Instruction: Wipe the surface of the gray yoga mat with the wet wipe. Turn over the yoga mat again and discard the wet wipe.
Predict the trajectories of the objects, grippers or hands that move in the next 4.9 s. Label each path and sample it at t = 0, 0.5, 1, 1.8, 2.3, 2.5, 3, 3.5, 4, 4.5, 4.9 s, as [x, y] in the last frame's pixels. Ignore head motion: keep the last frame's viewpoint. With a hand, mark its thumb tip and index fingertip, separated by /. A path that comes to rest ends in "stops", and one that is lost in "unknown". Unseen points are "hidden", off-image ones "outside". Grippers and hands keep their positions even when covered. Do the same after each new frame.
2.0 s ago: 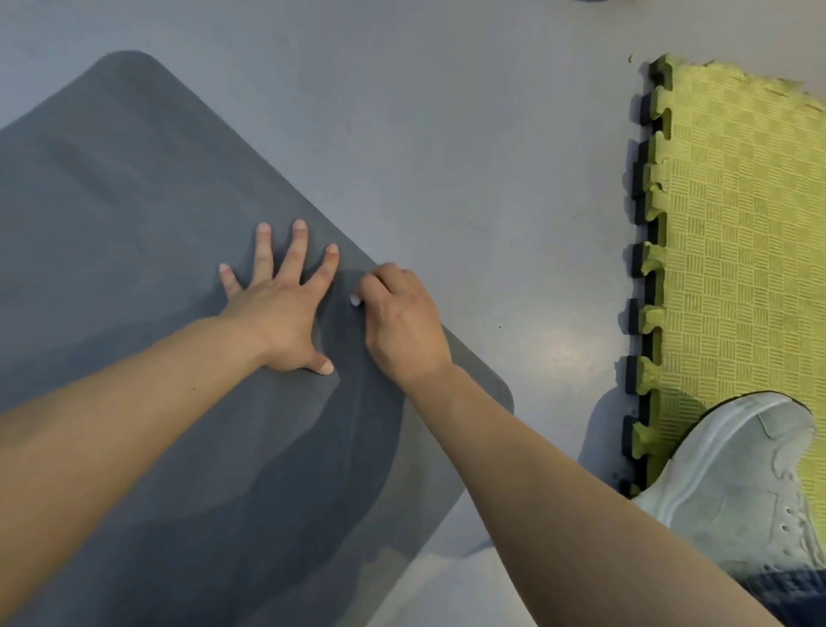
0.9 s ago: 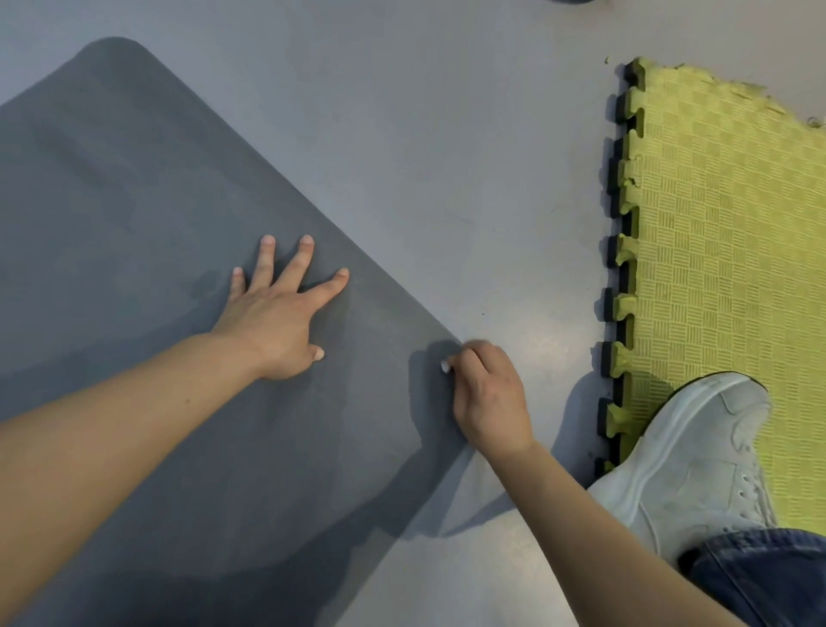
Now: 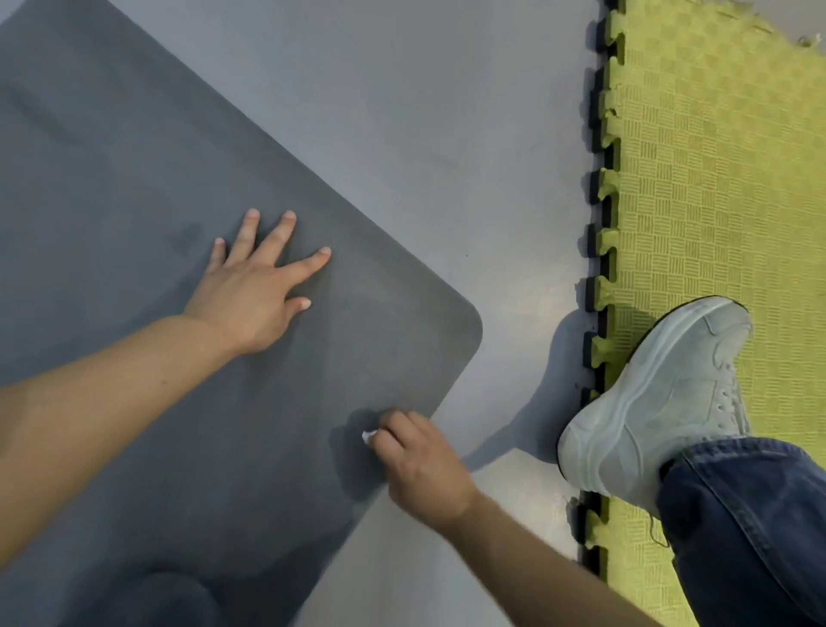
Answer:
crumpled white wet wipe: [369, 437] [313, 419] [274, 372] [270, 237] [232, 205] [218, 199] [191, 226] outside hidden hidden outside
left hand: [309, 294]/[326, 240] [307, 292]/[320, 241] [291, 286]/[304, 242] [204, 292]/[191, 184] [204, 301]/[163, 168] [203, 299]/[165, 169] [193, 296]/[150, 187] outside unknown
right hand: [391, 449]/[380, 444] [328, 438]/[320, 429] [294, 395]/[285, 387] [289, 243]/[289, 246] [251, 207]/[246, 209] [229, 201]/[220, 203] [202, 214]/[200, 225] outside unknown

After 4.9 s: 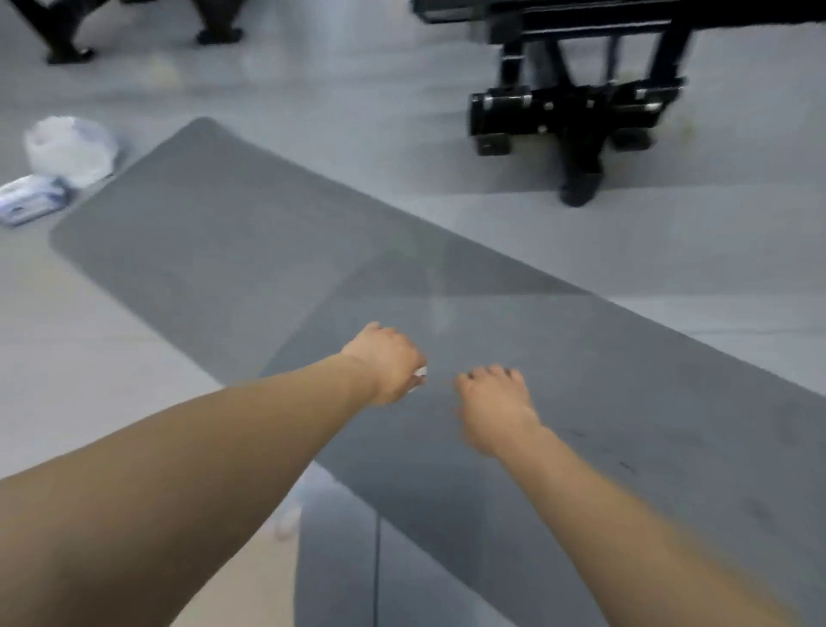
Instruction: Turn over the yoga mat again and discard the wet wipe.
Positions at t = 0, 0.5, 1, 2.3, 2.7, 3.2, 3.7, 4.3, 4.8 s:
gray and blue yoga mat: [432, 356] [432, 356] [432, 356] [432, 356] [413, 325] [414, 321] [415, 299] [422, 247] [407, 224]
left hand: [426, 371]/[414, 366] [280, 284]/[298, 285] [261, 262]/[278, 266] [225, 390]/[272, 350] [227, 381]/[268, 351] [227, 373]/[240, 362] [227, 322]/[232, 320] [208, 222]/[213, 216] [159, 83]/[151, 75]
right hand: [467, 409]/[462, 387] [327, 336]/[332, 316] [279, 317]/[290, 304] [255, 409]/[287, 372] [256, 402]/[287, 372] [259, 389]/[281, 375] [262, 350]/[276, 359] [293, 279]/[301, 285] [274, 187]/[273, 134]

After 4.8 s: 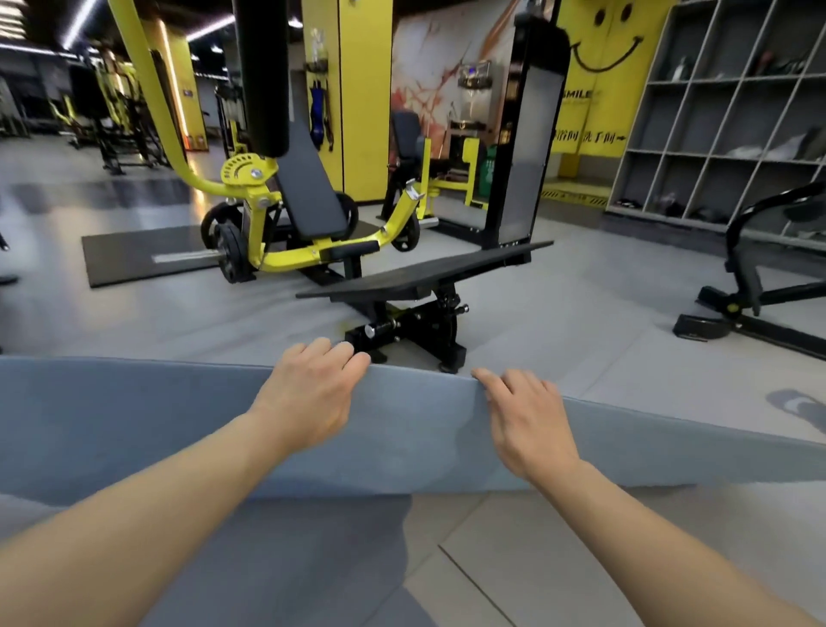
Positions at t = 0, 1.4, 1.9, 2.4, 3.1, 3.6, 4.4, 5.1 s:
gray and blue yoga mat: [407, 433] [448, 490] [441, 539] [437, 581] [417, 619] stops
crumpled white wet wipe: hidden hidden hidden hidden hidden hidden [376, 562] [358, 446]
left hand: [331, 386]/[336, 381] [398, 363]/[378, 374] [397, 423]/[385, 429] [400, 482]/[402, 456] [379, 610]/[393, 586] outside/[395, 598] [377, 569]/[380, 532] [346, 445]/[351, 446]
right hand: [499, 404]/[482, 374] [490, 381]/[508, 376] [471, 438]/[485, 436] [478, 483]/[479, 463] outside/[440, 591] outside/[432, 608] [400, 572]/[398, 557] [365, 444]/[363, 444]

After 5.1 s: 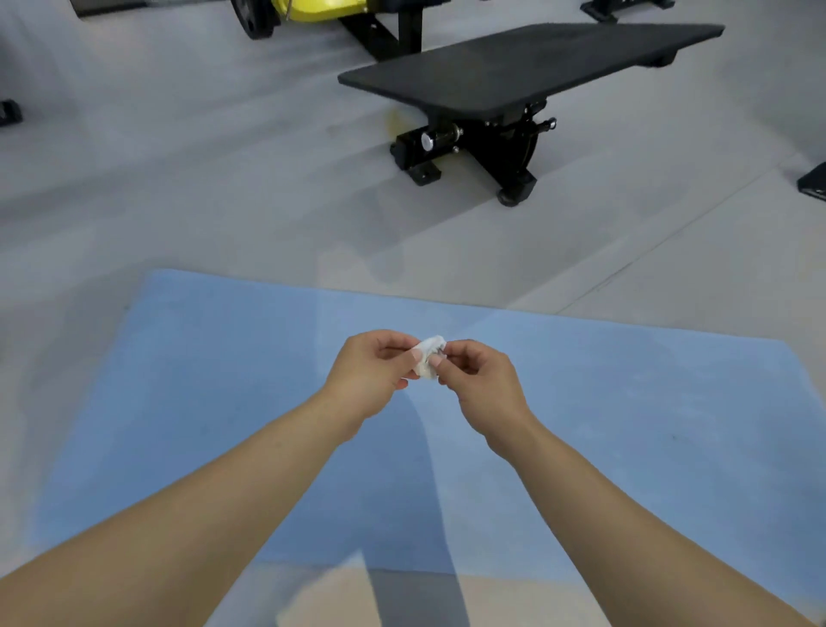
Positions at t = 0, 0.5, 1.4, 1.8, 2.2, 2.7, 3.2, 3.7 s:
crumpled white wet wipe: [429, 356] [745, 24] hidden hidden hidden hidden hidden outside
left hand: [417, 352]/[421, 351] [795, 44]/[612, 42] unknown
right hand: [436, 357]/[434, 356] outside/[793, 82] unknown

